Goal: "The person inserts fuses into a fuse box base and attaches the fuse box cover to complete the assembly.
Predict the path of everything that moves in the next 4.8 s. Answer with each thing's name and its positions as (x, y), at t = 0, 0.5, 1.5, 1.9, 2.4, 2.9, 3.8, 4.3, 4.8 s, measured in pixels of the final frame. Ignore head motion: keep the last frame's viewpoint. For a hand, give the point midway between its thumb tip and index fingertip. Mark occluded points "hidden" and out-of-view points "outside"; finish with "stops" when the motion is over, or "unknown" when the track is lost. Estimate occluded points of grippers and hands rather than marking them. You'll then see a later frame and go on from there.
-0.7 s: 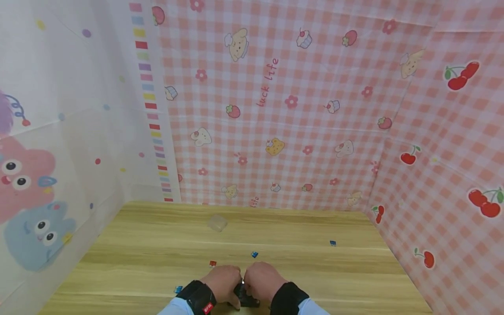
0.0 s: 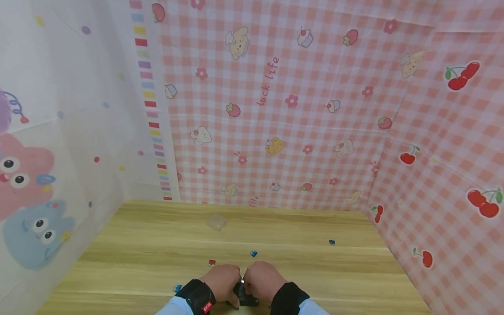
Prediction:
right hand: (247, 284) (246, 285) (247, 285) (251, 281) (266, 268) (292, 254) (317, 244) (321, 241) (321, 240)

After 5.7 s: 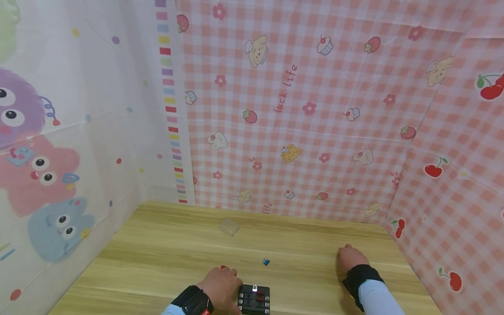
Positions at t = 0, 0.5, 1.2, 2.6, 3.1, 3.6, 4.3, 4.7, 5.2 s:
blue blade fuse: hidden hidden hidden hidden hidden hidden (328, 261) (325, 262) (318, 264)

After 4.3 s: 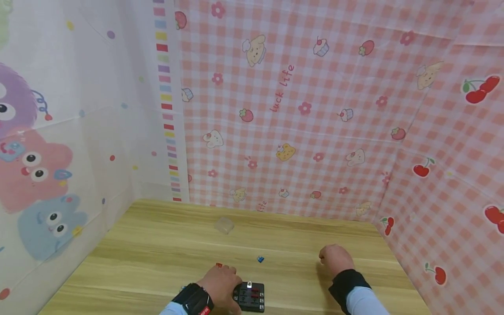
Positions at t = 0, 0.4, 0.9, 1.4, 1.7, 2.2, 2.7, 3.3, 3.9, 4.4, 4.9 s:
blue blade fuse: (321, 257) (319, 259) (311, 260) (305, 262) (299, 263) (294, 269) (288, 272) (280, 274) (275, 276) (269, 277) (264, 280)
right hand: (318, 254) (316, 256) (309, 258) (301, 259) (296, 261) (293, 263) (287, 267) (278, 272) (272, 274) (267, 274) (261, 278)

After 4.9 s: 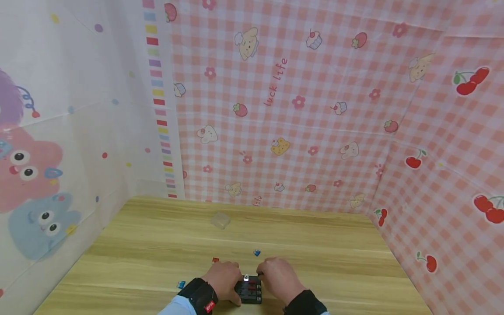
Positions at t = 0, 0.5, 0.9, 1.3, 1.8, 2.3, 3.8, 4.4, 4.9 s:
right hand: (258, 271) (252, 278) (250, 284) (251, 288) stops

